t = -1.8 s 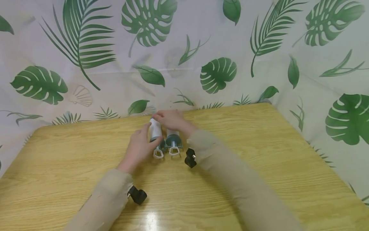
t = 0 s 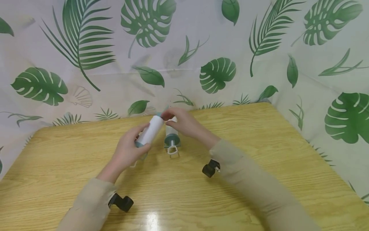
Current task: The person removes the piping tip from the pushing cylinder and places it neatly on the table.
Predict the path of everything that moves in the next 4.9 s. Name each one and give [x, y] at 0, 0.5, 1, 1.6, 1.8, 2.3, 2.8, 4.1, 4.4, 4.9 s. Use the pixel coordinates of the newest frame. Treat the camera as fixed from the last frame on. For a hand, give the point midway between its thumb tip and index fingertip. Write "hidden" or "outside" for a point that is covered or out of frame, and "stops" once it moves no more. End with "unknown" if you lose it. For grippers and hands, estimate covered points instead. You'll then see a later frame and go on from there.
white piping cylinder with plunger: [148, 134] [155, 144] [160, 156] [165, 161] stops
teal screw ring: [159, 116] [172, 131] [181, 145] [188, 152] [190, 152] [191, 154] [191, 156] stops
teal piping tip: hidden hidden [188, 141] [197, 149] [199, 149] [204, 150] hidden [199, 156] stops
left hand: [158, 132] [162, 143] [167, 153] [172, 157] [174, 155] [175, 158] stops
right hand: [171, 120] [180, 130] [187, 144] [193, 149] [194, 149] [196, 150] [196, 151] [194, 154] [195, 154] [195, 151]

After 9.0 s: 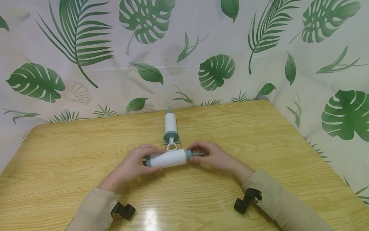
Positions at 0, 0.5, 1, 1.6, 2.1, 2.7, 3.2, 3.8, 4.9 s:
white piping cylinder with plunger: [165, 159] [164, 159] [165, 160] [164, 161] [162, 162] [163, 164] [171, 169] stops
left hand: [172, 157] [171, 157] [172, 157] [171, 158] [169, 159] [170, 156] [182, 154] [194, 150] [197, 148]
right hand: [194, 151] [194, 152] [193, 151] [194, 153] [194, 153] [194, 153] [194, 150] [197, 148] [201, 145]

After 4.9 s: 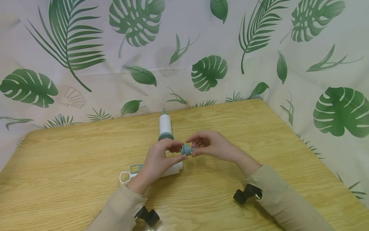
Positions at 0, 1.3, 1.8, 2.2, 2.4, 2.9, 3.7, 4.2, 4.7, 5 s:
teal screw ring: [187, 150] [209, 153] [210, 159] stops
teal piping tip: [193, 150] [195, 158] [196, 163] [197, 164] [197, 164] [196, 162] [195, 158] stops
left hand: [191, 148] [197, 155] [197, 160] [196, 161] [196, 161] [196, 157] [174, 131] [175, 129] stops
right hand: [195, 145] [213, 150] [214, 157] [217, 159] [217, 159] [212, 154] [209, 148] stops

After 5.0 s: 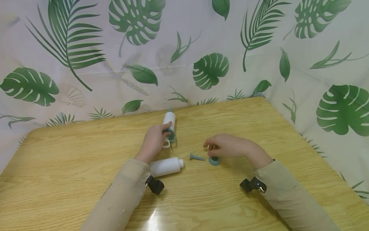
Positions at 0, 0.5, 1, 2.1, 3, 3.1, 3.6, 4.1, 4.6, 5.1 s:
teal screw ring with piping tip: [171, 111] [176, 108] hidden [185, 121] [179, 121] [178, 122] [178, 125] [178, 125] [179, 126] [181, 128]
left hand: [179, 126] [178, 125] [177, 124] [168, 122] [169, 125] [168, 126] [170, 129] stops
right hand: [210, 148] [208, 144] [191, 117] [182, 125] [179, 124] [180, 123] [182, 125] [181, 126] [185, 124] [185, 128]

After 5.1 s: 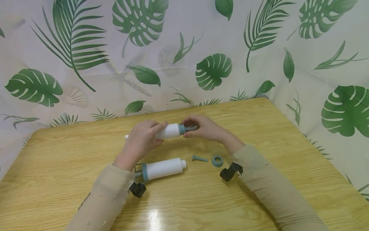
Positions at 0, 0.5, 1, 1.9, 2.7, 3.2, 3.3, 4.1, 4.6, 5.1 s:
white piping cylinder with plunger: [166, 132] [166, 132] [167, 132] [167, 134] [168, 136] [168, 136] [168, 136] [167, 137] [167, 140] [168, 141]
teal screw ring with piping tip: [184, 129] [183, 130] [184, 130] [186, 132] [186, 133] [187, 133] [188, 133] [188, 135] stops
right hand: [187, 129] [188, 128] [188, 131] [188, 131] [190, 133] [190, 133] stops

